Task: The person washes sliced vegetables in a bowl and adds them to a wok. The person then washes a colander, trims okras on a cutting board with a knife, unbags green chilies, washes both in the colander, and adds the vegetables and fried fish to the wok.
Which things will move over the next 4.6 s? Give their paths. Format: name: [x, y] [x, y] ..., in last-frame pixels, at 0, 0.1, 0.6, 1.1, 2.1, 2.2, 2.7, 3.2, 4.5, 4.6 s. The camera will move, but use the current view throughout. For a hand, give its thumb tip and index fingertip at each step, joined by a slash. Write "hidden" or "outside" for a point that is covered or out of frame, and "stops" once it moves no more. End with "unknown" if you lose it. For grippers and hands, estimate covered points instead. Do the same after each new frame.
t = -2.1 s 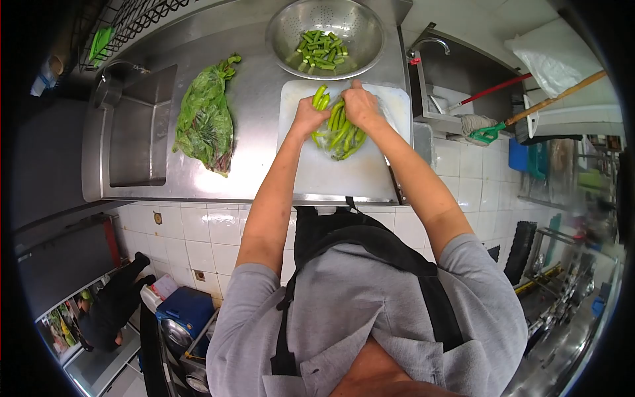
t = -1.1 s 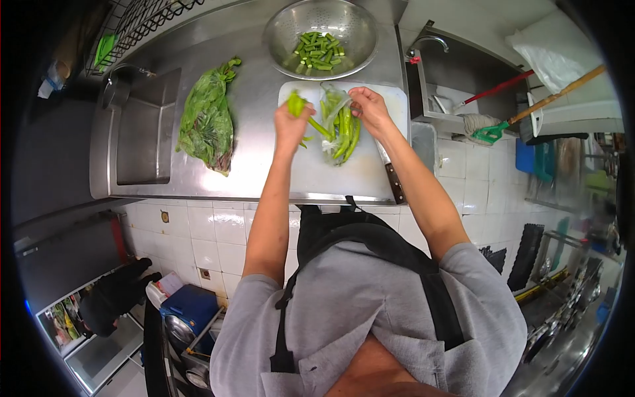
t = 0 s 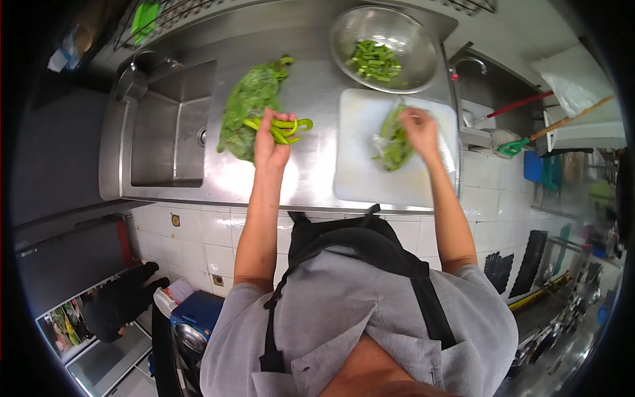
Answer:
steel colander: [384, 50] [384, 50] [341, 46] [198, 81] [165, 112] [160, 112] [153, 113] [152, 117] stops
handful of green chilies: [280, 128] [271, 143] [157, 112] [180, 81] [163, 116] [168, 122] [163, 116] [157, 132] [154, 125] [155, 122]
cut okra pieces: [375, 61] [375, 61] [336, 55] [205, 86] [172, 124] [186, 128] [182, 119] [168, 127] [169, 122] [168, 121]
left hand: [268, 110]/[275, 116] [265, 127]/[269, 127] [162, 114]/[160, 108] [173, 88]/[174, 83] [154, 142]/[160, 135] [150, 142]/[156, 135] [146, 143]/[152, 136] [145, 145]/[151, 138] stops
right hand: [398, 118]/[404, 114] [414, 89]/[411, 97] [378, 85]/[381, 80] [223, 101]/[232, 91] [168, 106]/[174, 92] [160, 118]/[169, 104] [162, 107]/[171, 93] [162, 124]/[159, 108] [155, 100]/[156, 100] [173, 73]/[173, 74]

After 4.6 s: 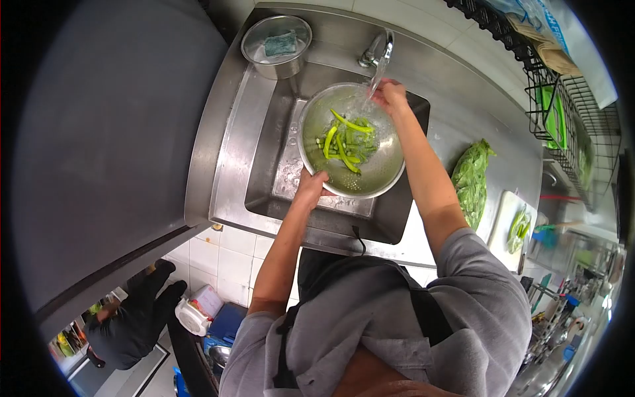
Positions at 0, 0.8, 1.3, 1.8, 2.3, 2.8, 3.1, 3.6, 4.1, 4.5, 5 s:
steel colander: [352, 141] [324, 168] [323, 169] [340, 163] [345, 179] [327, 208] [362, 243] [357, 236] [453, 247] [528, 303] [517, 353]
handful of green chilies: [342, 139] [320, 163] [322, 163] [325, 162] [327, 158] [312, 193] [342, 204] [345, 207] [437, 229] [516, 276] [501, 340]
cut okra pieces: [353, 143] [331, 166] [328, 165] [335, 167] [336, 166] [318, 197] [340, 213] [345, 212] [441, 227] [515, 280] [499, 344]
left hand: [327, 174]/[324, 162] [299, 205]/[299, 196] [299, 209]/[296, 200] [307, 200]/[305, 187] [307, 222]/[304, 204] [307, 252]/[305, 240] [343, 276]/[342, 274] [353, 258]/[349, 248] [414, 291]/[410, 285] [522, 309]/[525, 298] [519, 313]/[526, 310]
right hand: [379, 82]/[376, 82] [375, 68]/[371, 71] [394, 63]/[389, 61] [423, 210]/[420, 207] [424, 275]/[426, 267] [409, 334]/[411, 329] [410, 345]/[412, 341] [442, 343]/[442, 338] [443, 342]/[441, 339] [500, 347]/[502, 340] [508, 361]/[507, 359]

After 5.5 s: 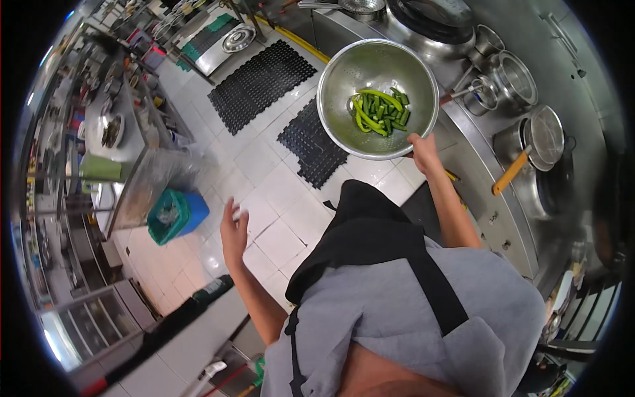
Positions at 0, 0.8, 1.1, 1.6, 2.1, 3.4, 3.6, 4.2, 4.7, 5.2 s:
steel colander: [378, 99] outside outside outside outside outside outside outside [330, 2] [296, 17]
handful of green chilies: [372, 110] outside outside outside outside stops
cut okra pieces: [383, 111] outside outside outside outside stops
white plate: [111, 131] [111, 131] [111, 131] hidden hidden [120, 141] [118, 133] [161, 15] outside outside
pile of fried fish: [110, 130] [110, 130] [110, 130] hidden hidden [120, 151] [120, 143] [164, 18] outside outside
left hand: [246, 212]/[231, 199] [229, 138]/[231, 139] [194, 71]/[195, 71] [207, 33]/[208, 35] [209, 40]/[211, 41] [126, 138]/[128, 137] [126, 130]/[126, 132] [154, 21]/[154, 21] outside outside
right hand: [409, 137]/[408, 128] outside outside outside outside outside outside outside outside/[299, 1] outside/[258, 5]

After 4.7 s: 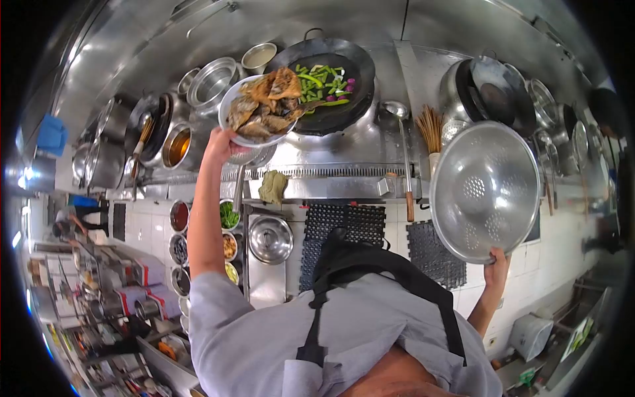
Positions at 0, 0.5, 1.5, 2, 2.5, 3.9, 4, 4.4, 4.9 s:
steel colander: [485, 193] [470, 236] [452, 176] [455, 227] [430, 347] outside outside outside outside
white plate: [257, 112] [285, 60] [239, 68] [319, 59] [430, 202] outside outside outside outside
pile of fried fish: [266, 104] [301, 79] [322, 85] [322, 85] [322, 85] hidden hidden hidden hidden
small scrap of fried fish: hidden hidden [263, 89] [351, 159] [414, 219] outside outside outside outside
left hand: [235, 132]/[241, 127] [273, 48]/[272, 46] [209, 87]/[203, 81] [284, 59]/[279, 45] [399, 186]/[410, 172] outside outside outside outside
right hand: [493, 249]/[501, 236] [460, 284]/[470, 276] [470, 236]/[476, 221] [457, 279]/[464, 266] [392, 373]/[396, 372] outside outside outside outside

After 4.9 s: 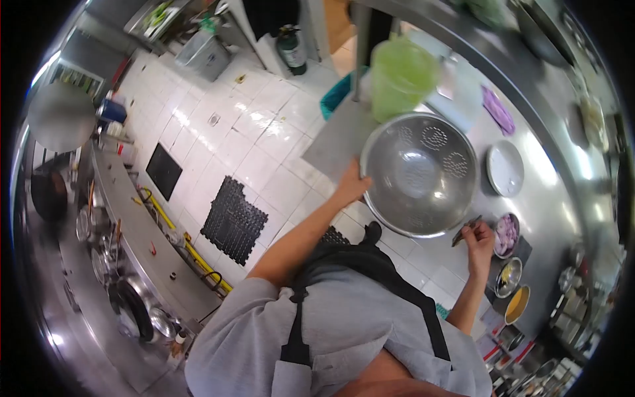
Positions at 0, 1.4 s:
steel colander: [419, 175] [151, 137]
left hand: [373, 180]/[364, 161] [145, 155]/[144, 155]
right hand: [465, 229]/[468, 233] [150, 108]/[156, 104]

